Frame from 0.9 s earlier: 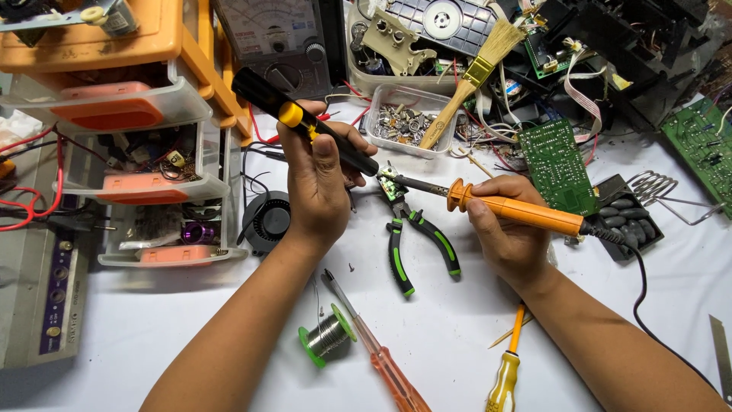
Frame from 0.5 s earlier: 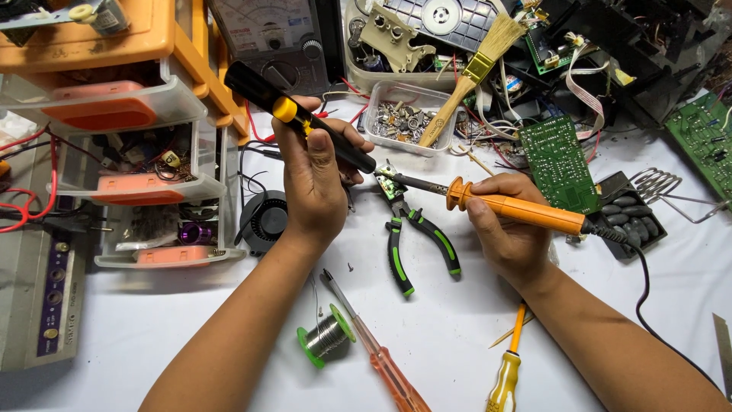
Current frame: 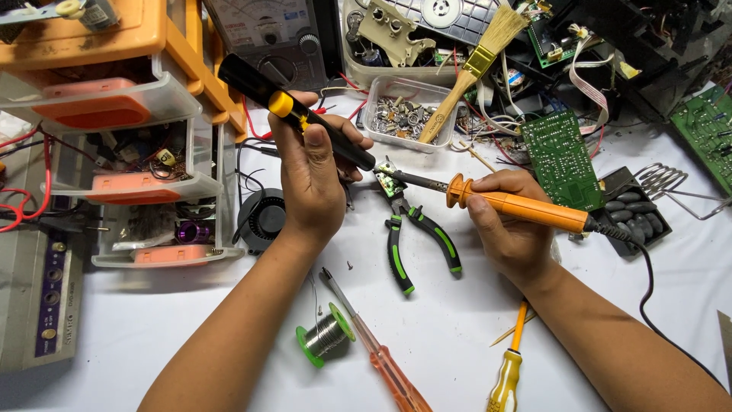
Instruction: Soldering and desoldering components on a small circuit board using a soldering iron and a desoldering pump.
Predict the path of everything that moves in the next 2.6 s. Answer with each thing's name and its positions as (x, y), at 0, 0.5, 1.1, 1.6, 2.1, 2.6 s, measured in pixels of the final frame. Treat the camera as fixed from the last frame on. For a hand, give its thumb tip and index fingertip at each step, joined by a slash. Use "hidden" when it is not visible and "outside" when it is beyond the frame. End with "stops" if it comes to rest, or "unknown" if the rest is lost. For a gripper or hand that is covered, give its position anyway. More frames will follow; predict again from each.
black and yellow desoldering pump: (297, 113) (299, 116) (292, 117) (343, 24) (356, 4) (362, 16)
left hand: (306, 129)/(315, 102) (298, 128)/(310, 103) (299, 124)/(286, 81) outside/(349, 17) outside outside/(368, 9)

